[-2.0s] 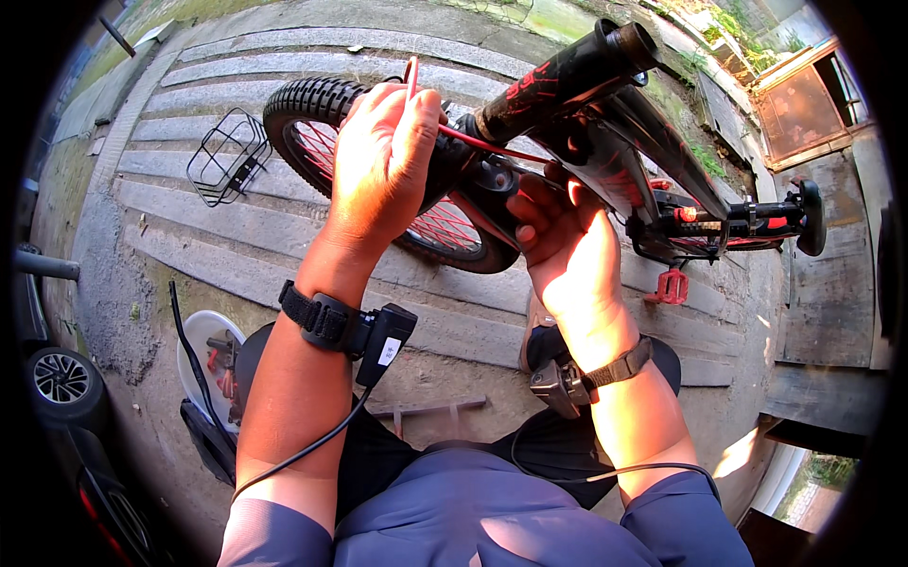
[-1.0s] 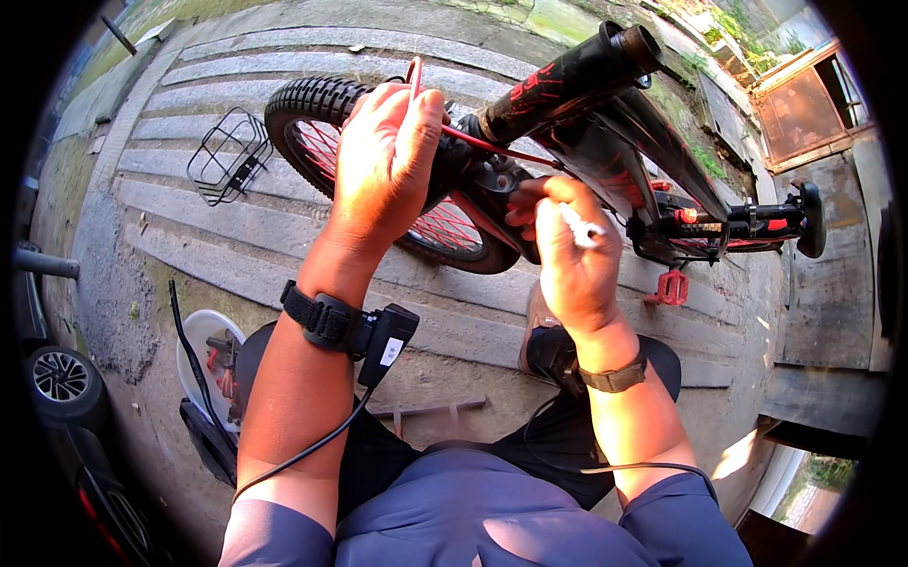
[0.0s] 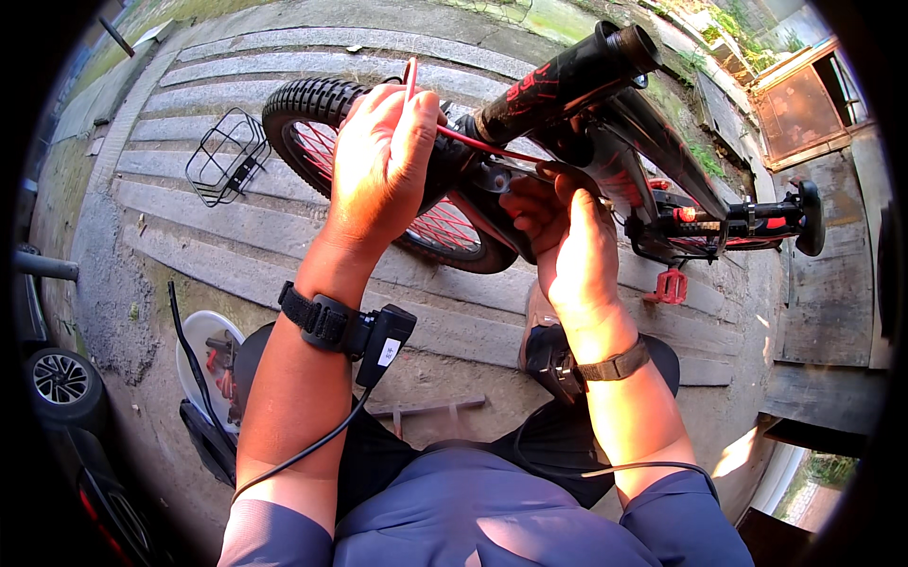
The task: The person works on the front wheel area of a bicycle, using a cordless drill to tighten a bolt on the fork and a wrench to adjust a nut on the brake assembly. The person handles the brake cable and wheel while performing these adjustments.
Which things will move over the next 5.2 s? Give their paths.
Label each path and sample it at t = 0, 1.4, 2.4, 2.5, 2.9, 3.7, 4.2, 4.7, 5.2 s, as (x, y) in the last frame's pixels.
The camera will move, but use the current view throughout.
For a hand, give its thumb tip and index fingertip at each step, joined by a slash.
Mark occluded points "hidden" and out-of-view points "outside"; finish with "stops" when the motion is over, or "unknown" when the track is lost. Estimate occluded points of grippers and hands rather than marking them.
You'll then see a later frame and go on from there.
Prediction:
silver wrench: (549, 181) (547, 180) (549, 181) (548, 181) (546, 180) (558, 203) (547, 182) (547, 179) (518, 214)
right hand: (576, 182)/(542, 165) (578, 181)/(542, 164) (586, 183)/(549, 169) (581, 184)/(546, 169) (580, 182)/(544, 166) (545, 205)/(530, 190) (579, 186)/(549, 169) (577, 180)/(543, 168) (507, 228)/(503, 209)

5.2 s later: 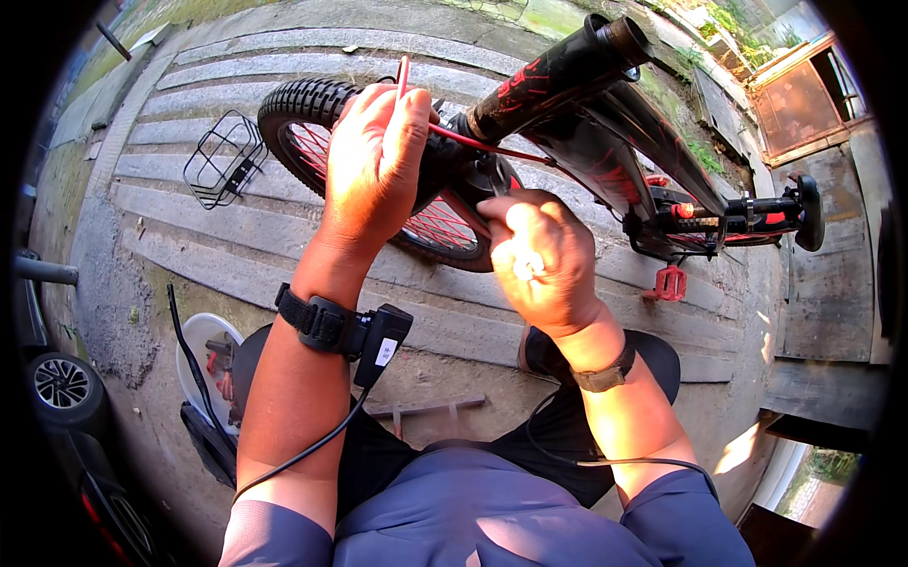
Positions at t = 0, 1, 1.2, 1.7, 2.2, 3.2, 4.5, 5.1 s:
silver wrench: (512, 213) (542, 178) (545, 186) (554, 194) (543, 179) (551, 188) (503, 212) (543, 180)
right hand: (501, 227)/(498, 207) (575, 177)/(539, 165) (551, 190)/(525, 175) (552, 197)/(531, 189) (574, 181)/(544, 165) (561, 189)/(539, 181) (502, 237)/(489, 219) (575, 185)/(549, 173)

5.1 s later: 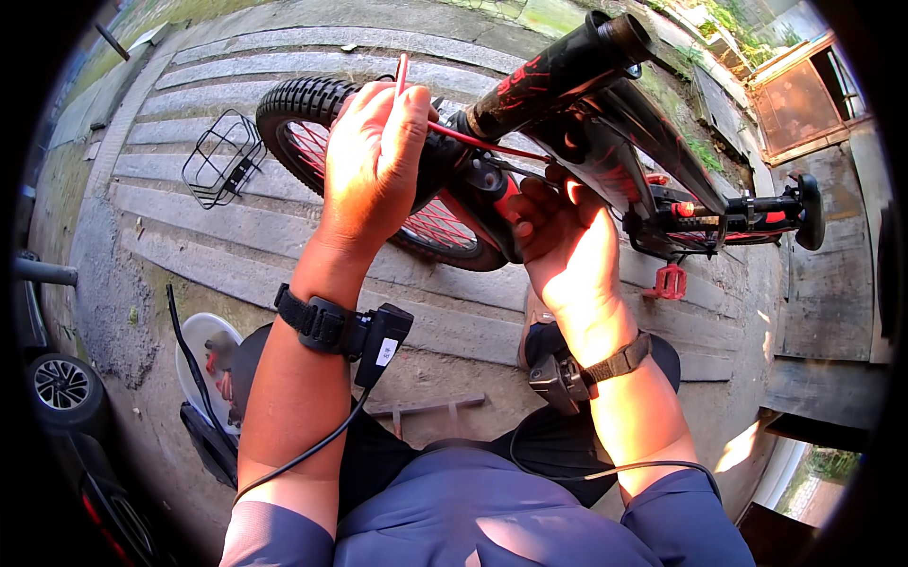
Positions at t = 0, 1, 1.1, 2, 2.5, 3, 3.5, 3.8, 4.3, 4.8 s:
silver wrench: (542, 179) (540, 177) (541, 177) (535, 210) (540, 177) (545, 191) (551, 188) (541, 178) stops
right hand: (574, 183)/(549, 171) (571, 180)/(546, 165) (571, 178)/(545, 164) (517, 224)/(508, 210) (581, 182)/(552, 171) (544, 197)/(518, 185) (570, 190)/(533, 182) (578, 181)/(547, 167) stops

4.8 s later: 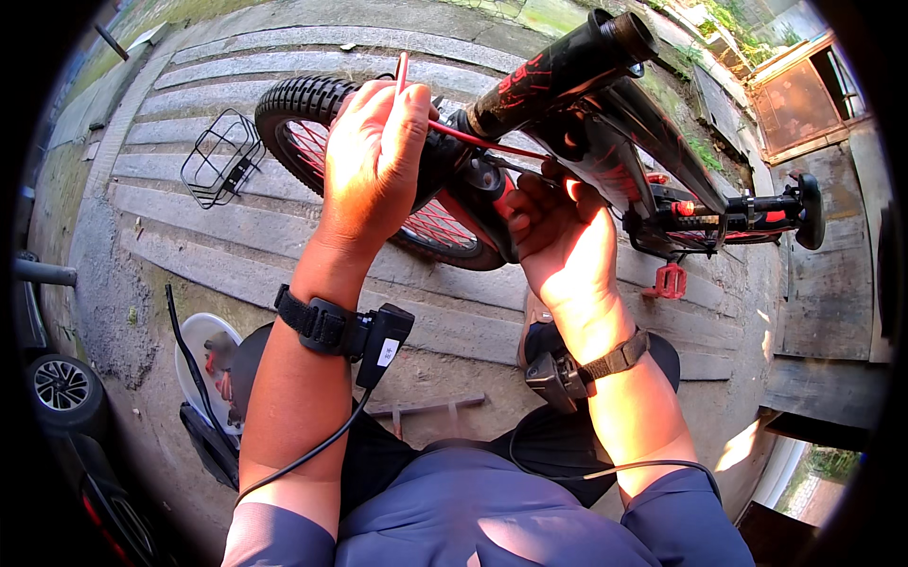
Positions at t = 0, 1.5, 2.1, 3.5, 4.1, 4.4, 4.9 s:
silver wrench: (541, 177) (506, 233) stops
right hand: (573, 180)/(548, 166) (505, 165)/(485, 180) (487, 149)/(485, 171) (486, 140)/(479, 164) (488, 140)/(477, 170) (483, 144)/(473, 164) (489, 143)/(477, 173)

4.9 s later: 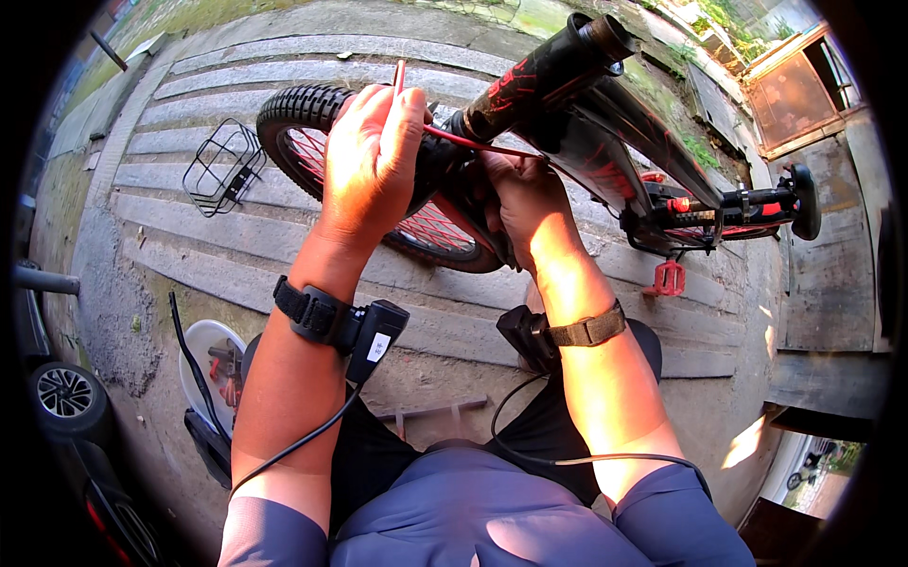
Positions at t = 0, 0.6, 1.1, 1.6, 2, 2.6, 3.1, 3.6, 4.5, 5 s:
right hand: (482, 147)/(471, 176) (481, 152)/(470, 175) (472, 153)/(458, 169) (468, 150)/(459, 169) (471, 152)/(467, 177) (478, 155)/(469, 177) (468, 153)/(460, 164) (480, 152)/(472, 178) (473, 155)/(462, 179) (468, 162)/(459, 168)

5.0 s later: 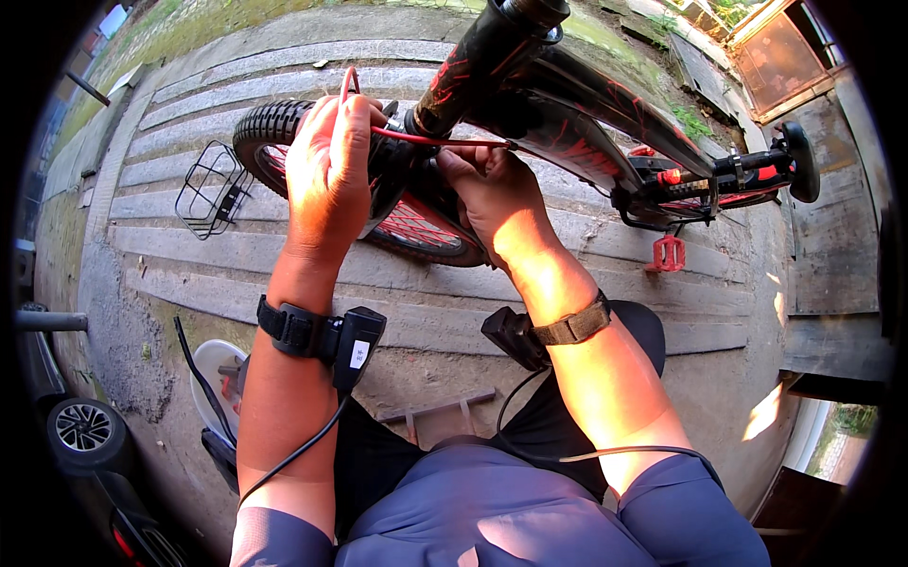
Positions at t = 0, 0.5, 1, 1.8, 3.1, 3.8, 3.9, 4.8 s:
right hand: (440, 157)/(433, 164) (442, 155)/(433, 164) (441, 157)/(435, 163) (447, 160)/(442, 175) (445, 153)/(435, 165) (445, 149)/(437, 153) (443, 154)/(435, 158) (458, 171)/(457, 163)

